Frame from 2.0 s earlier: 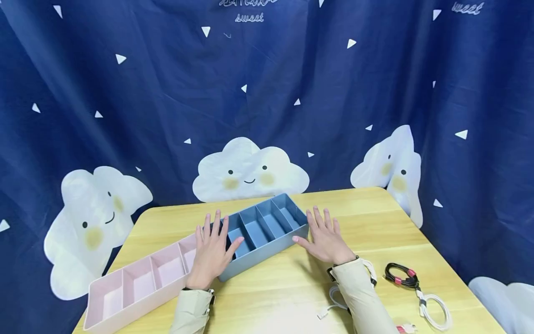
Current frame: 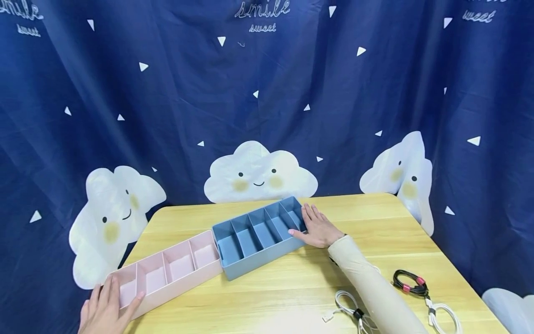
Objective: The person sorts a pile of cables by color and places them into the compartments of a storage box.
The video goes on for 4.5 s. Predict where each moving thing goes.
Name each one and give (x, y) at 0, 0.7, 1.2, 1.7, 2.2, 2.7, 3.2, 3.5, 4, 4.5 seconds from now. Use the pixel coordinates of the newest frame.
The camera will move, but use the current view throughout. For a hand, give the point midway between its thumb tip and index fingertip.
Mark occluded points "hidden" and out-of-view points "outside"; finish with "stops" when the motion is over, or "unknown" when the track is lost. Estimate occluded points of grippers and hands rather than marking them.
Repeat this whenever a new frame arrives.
pink compartment storage box: (167, 273) (167, 274) (166, 274) (168, 273) (173, 269) (177, 268) (182, 264) (186, 262) (192, 256) (197, 253)
blue compartment storage box: (260, 237) (260, 236) (260, 236) (261, 237) (266, 235) (269, 235) (273, 233) (276, 232) (281, 231) hidden
left hand: (122, 286) (116, 291) (116, 290) (118, 288) (124, 282) (129, 277) (135, 274) (140, 271) (147, 265) (153, 260)

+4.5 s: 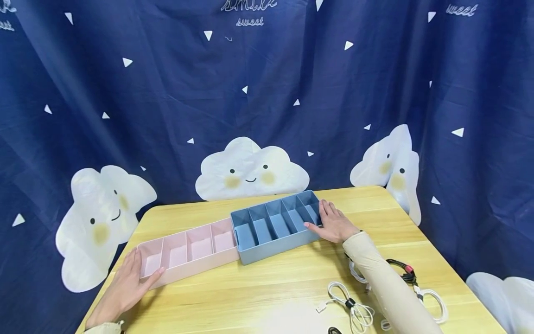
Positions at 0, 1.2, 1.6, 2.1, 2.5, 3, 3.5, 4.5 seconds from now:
pink compartment storage box: (189, 251) (203, 245) (206, 243) (211, 240) (214, 238) (218, 237) hidden hidden
blue compartment storage box: hidden hidden (295, 225) (299, 225) (302, 225) (306, 225) (309, 226) hidden
left hand: (145, 260) (163, 249) (166, 247) (172, 244) (177, 241) (181, 239) unknown

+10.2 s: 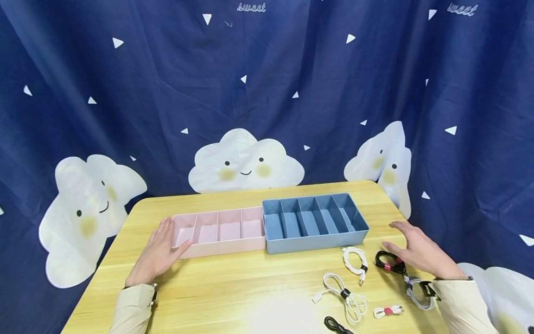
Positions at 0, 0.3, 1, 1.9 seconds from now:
right hand: (386, 235) (390, 243) (401, 260) (410, 274)

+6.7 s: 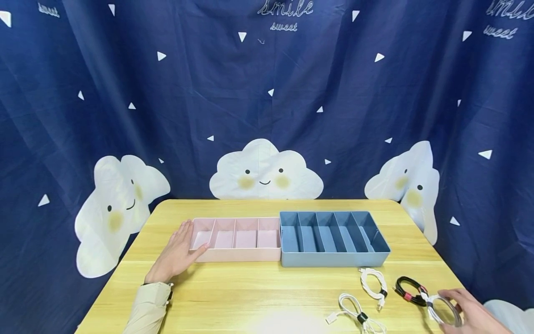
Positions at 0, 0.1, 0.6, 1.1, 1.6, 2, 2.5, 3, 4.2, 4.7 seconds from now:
coiled white cable with black tie: (443, 310) (440, 308) (430, 299) (418, 291) (408, 284) (400, 279) (393, 274) (385, 269) (366, 257) (357, 253)
right hand: (439, 312) (437, 311) (426, 301) (416, 293) (403, 286) (397, 282) (389, 277) (380, 271) (362, 259) (354, 255)

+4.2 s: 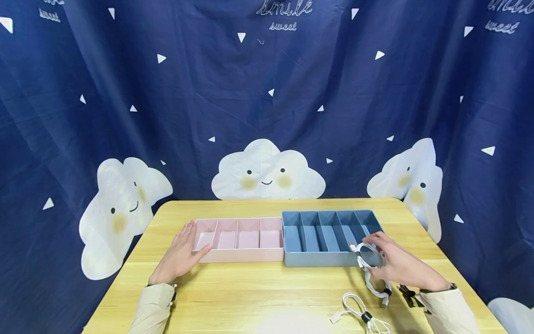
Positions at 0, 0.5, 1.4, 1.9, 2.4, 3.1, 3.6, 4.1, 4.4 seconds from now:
coiled white cable with black tie: (369, 256) (360, 252) (350, 243) (344, 241) (339, 238) (331, 234) (326, 233) (319, 230) (315, 229)
right hand: (365, 258) (357, 254) (345, 245) (340, 243) (336, 240) (328, 235) (322, 233) (315, 231) (311, 230)

